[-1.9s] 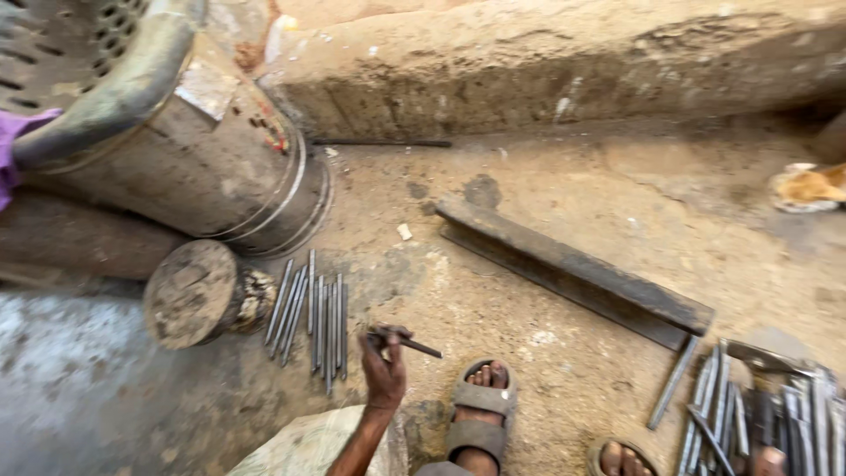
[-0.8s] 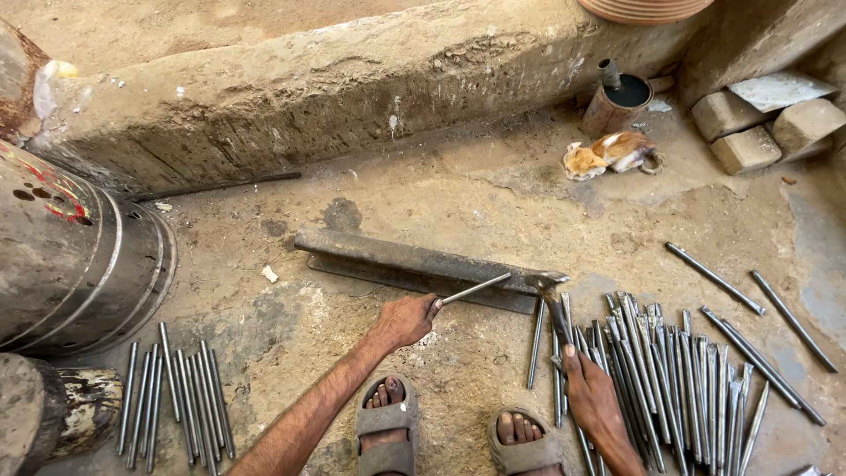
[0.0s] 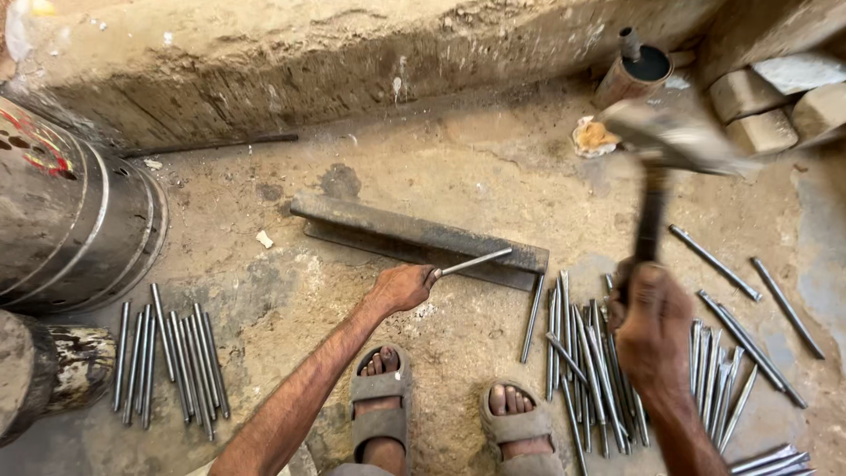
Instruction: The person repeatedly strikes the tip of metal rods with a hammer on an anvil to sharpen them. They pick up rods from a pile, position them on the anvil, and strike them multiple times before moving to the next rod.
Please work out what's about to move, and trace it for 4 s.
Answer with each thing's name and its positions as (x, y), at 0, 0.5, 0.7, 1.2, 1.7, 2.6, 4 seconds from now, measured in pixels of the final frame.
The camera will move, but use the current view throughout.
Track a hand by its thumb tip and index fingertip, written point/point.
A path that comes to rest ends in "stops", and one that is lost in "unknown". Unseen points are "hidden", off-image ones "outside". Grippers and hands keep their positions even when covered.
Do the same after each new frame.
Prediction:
hammer with dark handle: (652, 205) (639, 214) (538, 276) (540, 279) (528, 271) (531, 278) (536, 287)
right hand: (641, 288)/(610, 306) (627, 288)/(608, 298) (560, 302)/(560, 307) (553, 315)/(547, 333) (547, 297)/(541, 319) (549, 301)/(550, 310) (549, 322)/(546, 334)

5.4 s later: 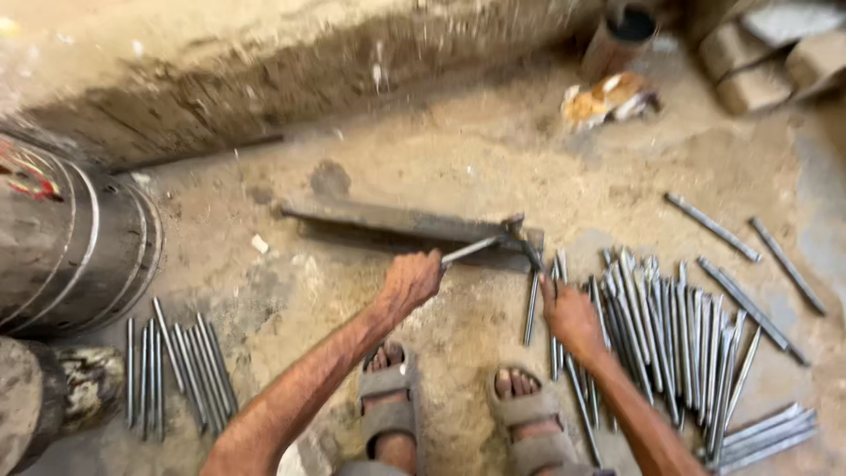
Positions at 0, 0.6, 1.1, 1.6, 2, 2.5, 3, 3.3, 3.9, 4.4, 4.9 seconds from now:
metal rod: (463, 253) (437, 312) (458, 250) (459, 251) (461, 249) (455, 309) (465, 282) (476, 249) stops
hammer with dark handle: (530, 253) (529, 251) (526, 258) (573, 214) (549, 223) (522, 243) (531, 252) (542, 257) (551, 262) (529, 263) (558, 244)
left hand: (443, 263)/(430, 266) (433, 315)/(425, 321) (436, 269)/(423, 269) (432, 269)/(422, 270) (435, 267)/(426, 271) (446, 309)/(438, 310) (450, 295)/(438, 303) (455, 269)/(441, 267) (449, 269)/(441, 268) (448, 268)/(444, 254) (451, 269)/(442, 268)
right hand: (554, 274)/(555, 292) (539, 277)/(541, 289) (539, 288)/(543, 303) (576, 263)/(568, 271) (562, 269)/(561, 280) (535, 267)/(542, 286) (545, 282)/(542, 303) (557, 292)/(554, 304) (555, 286)/(555, 295) (549, 295)/(554, 311) (573, 280)/(566, 293)

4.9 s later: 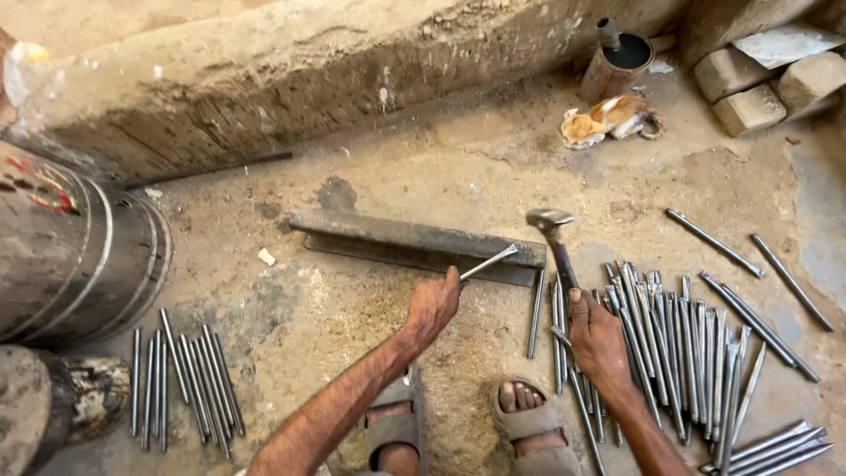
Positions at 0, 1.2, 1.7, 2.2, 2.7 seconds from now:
hammer with dark handle: (560, 259) (553, 266) (535, 268) (538, 277) (533, 280)
right hand: (576, 295)/(569, 308) (563, 300)/(561, 305) (553, 300)/(552, 313) (553, 305)/(556, 308) (553, 304)/(555, 319)

